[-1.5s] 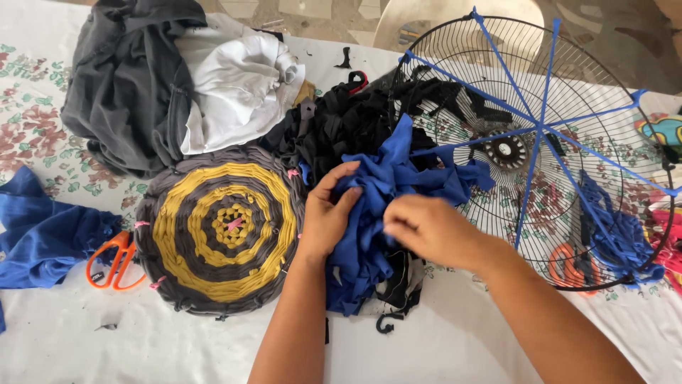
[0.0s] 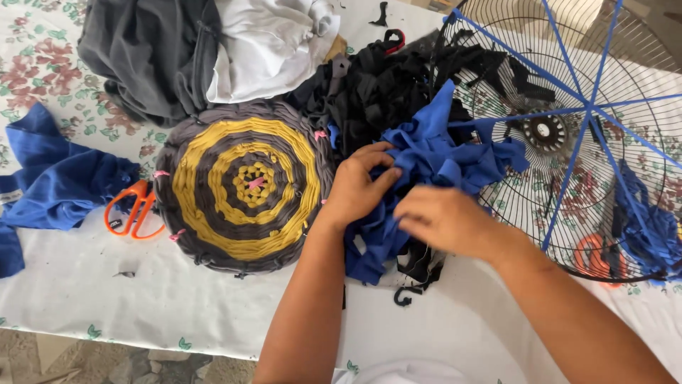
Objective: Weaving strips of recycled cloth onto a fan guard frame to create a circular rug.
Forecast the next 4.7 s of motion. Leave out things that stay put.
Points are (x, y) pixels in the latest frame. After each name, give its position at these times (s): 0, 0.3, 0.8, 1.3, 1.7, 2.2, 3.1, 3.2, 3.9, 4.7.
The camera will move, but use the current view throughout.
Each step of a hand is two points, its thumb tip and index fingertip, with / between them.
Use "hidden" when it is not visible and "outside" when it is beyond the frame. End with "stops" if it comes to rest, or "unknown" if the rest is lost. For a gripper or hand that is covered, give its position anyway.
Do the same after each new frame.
pile of blue cloth strips: (426, 181) (425, 191) (425, 180) (428, 188) (425, 193) (450, 199) (427, 204) (425, 205) (433, 211) (433, 211)
long blue cloth strip: hidden (441, 181) (454, 144) (434, 154) (441, 173) (446, 160) (454, 134) (455, 134) (475, 137) (473, 160)
left hand: (398, 174)/(393, 165) (411, 203)/(411, 189) (390, 165)/(393, 161) (404, 165)/(402, 160) (429, 189)/(433, 162) (456, 247)/(461, 229) (394, 177)/(396, 135) (393, 175)/(392, 135) (409, 168)/(414, 172) (421, 201)/(398, 200)
right hand: (404, 228)/(401, 216) (461, 164)/(461, 161) (491, 134)/(481, 128) (466, 151)/(461, 166) (464, 166)/(448, 168) (362, 156)/(353, 147) (508, 76)/(495, 78) (507, 83)/(496, 86) (545, 86)/(528, 81) (514, 121)/(504, 113)

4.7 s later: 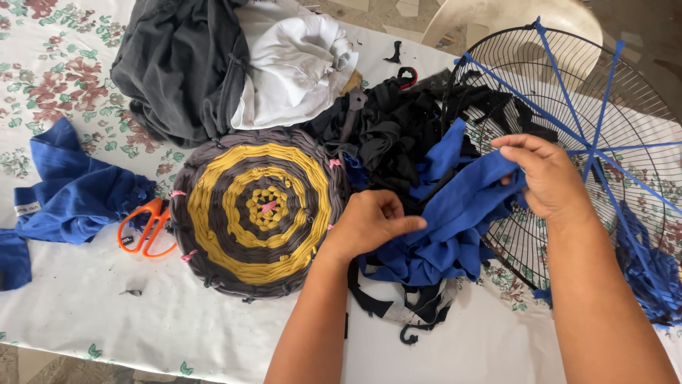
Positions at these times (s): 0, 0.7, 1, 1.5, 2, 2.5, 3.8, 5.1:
round black wire fan guard: (565, 171) (565, 171) (565, 171) (565, 171) (565, 171) (565, 171) (569, 186) (552, 220)
pile of blue cloth strips: (439, 233) (439, 233) (439, 233) (433, 251) (434, 263) (427, 262) (495, 214) (495, 214)
long blue cloth strip: (469, 187) (430, 192) (423, 191) (424, 214) hidden hidden (485, 196) (492, 220)
left hand: (420, 225)/(397, 222) (397, 187)/(406, 174) (399, 181)/(401, 183) (462, 258)/(464, 217) (424, 236)/(442, 226) (425, 218)/(408, 175) (564, 244)/(568, 179) (517, 192)/(517, 185)
right hand: (507, 151)/(498, 143) (437, 185)/(430, 193) (430, 204)/(426, 184) (426, 194)/(436, 200) (398, 164)/(398, 160) (381, 152)/(375, 147) (560, 196)/(551, 191) (531, 213)/(524, 210)

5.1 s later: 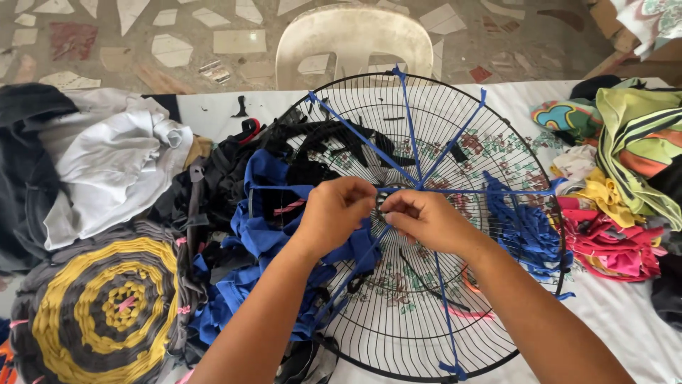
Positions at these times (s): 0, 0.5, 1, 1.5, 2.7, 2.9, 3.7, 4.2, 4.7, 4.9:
long blue cloth strip: (357, 235) (360, 229) (358, 221) (369, 224) (338, 214) (326, 190) (259, 239) (399, 203) (403, 202) (387, 201)
left hand: (371, 201)/(372, 194) (355, 217)/(357, 212) (357, 202)/(360, 206) (370, 211)/(371, 204) (331, 202)/(330, 199) (313, 179)/(314, 176) (348, 146)/(348, 145) (353, 194)/(355, 200) (334, 225)/(330, 222) (393, 203)/(358, 159)
right hand: (388, 218)/(384, 215) (382, 214)/(379, 207) (382, 203)/(374, 201) (384, 194)/(379, 196) (317, 241)/(315, 227) (284, 226)/(289, 207) (363, 173)/(353, 165) (418, 149)/(441, 173) (423, 134)/(443, 156) (368, 159)/(377, 173)

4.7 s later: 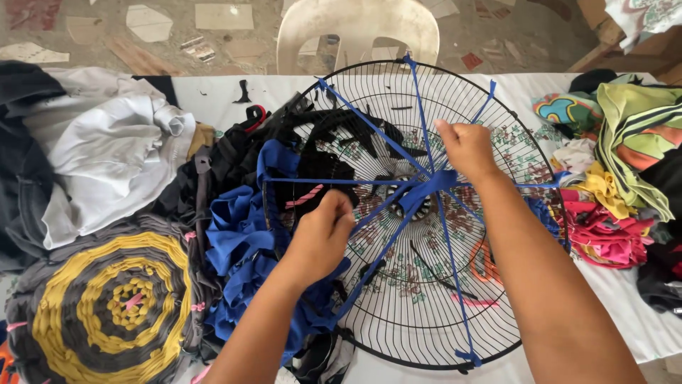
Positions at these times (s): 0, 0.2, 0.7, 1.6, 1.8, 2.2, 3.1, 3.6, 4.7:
long blue cloth strip: (418, 192) (404, 191) (422, 192) (418, 172) (423, 180) (426, 192) (393, 218) (394, 184) (409, 189)
left hand: (353, 217)/(347, 213) (413, 194)/(376, 148) (407, 226)/(389, 243) (418, 181)/(403, 198) (423, 203)/(406, 221) (428, 225)/(407, 244) (363, 103)/(376, 101) (398, 126)/(400, 116) (371, 86)/(378, 76)
right hand: (437, 123)/(454, 146) (385, 148)/(392, 162) (426, 120)/(419, 130) (412, 126)/(399, 123) (426, 118)/(414, 117) (439, 110)/(431, 109) (388, 150)/(381, 144) (418, 108)/(412, 112) (395, 93)/(399, 92)

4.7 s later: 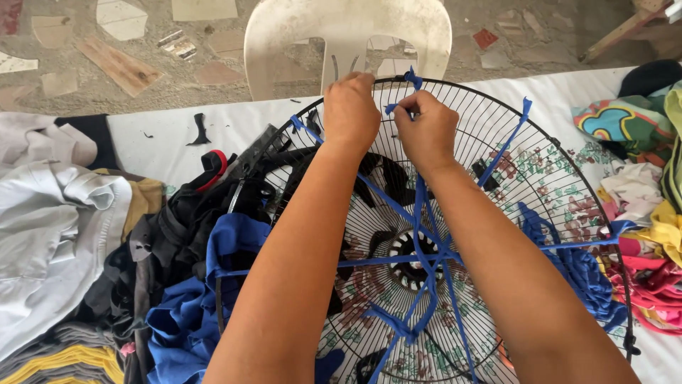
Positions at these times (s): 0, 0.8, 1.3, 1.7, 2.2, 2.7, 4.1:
long blue cloth strip: (420, 229) (424, 233) (410, 215) (404, 211) (402, 203) (404, 206) (380, 223)
left hand: (364, 99)/(373, 86) (368, 86)/(376, 75) (368, 93)/(376, 72) (373, 90)/(380, 91) (375, 91)/(376, 87) (372, 94)/(374, 98) (355, 116)/(355, 112)
right hand: (397, 107)/(402, 106) (394, 102)/(394, 102) (392, 104)/(394, 99) (385, 108)/(387, 104) (379, 108)/(379, 104) (380, 109)/(394, 104) (375, 118)/(367, 108)

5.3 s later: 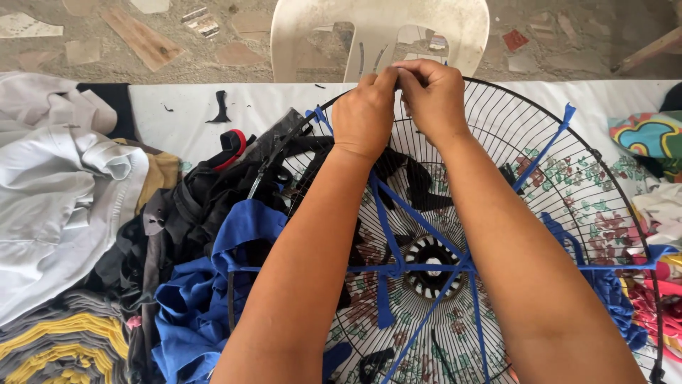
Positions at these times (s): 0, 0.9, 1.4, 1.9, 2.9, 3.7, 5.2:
round black wire fan guard: (437, 267) (437, 267) (437, 267) (437, 267) (437, 267) (456, 293) (462, 317)
long blue cloth strip: (386, 226) (384, 227) (409, 218) (410, 228) (396, 228) (406, 217) (428, 234)
left hand: (384, 91)/(388, 77) (390, 91)/(398, 92) (400, 134)/(412, 140) (404, 149)/(415, 156) (390, 95)/(397, 102) (359, 90)/(369, 97) (415, 141)/(413, 149)
right hand: (400, 71)/(392, 69) (396, 89)/(387, 79) (395, 74)/(392, 69) (400, 84)/(407, 78) (407, 158)/(399, 175) (432, 253)/(426, 279) (459, 275)/(452, 300)

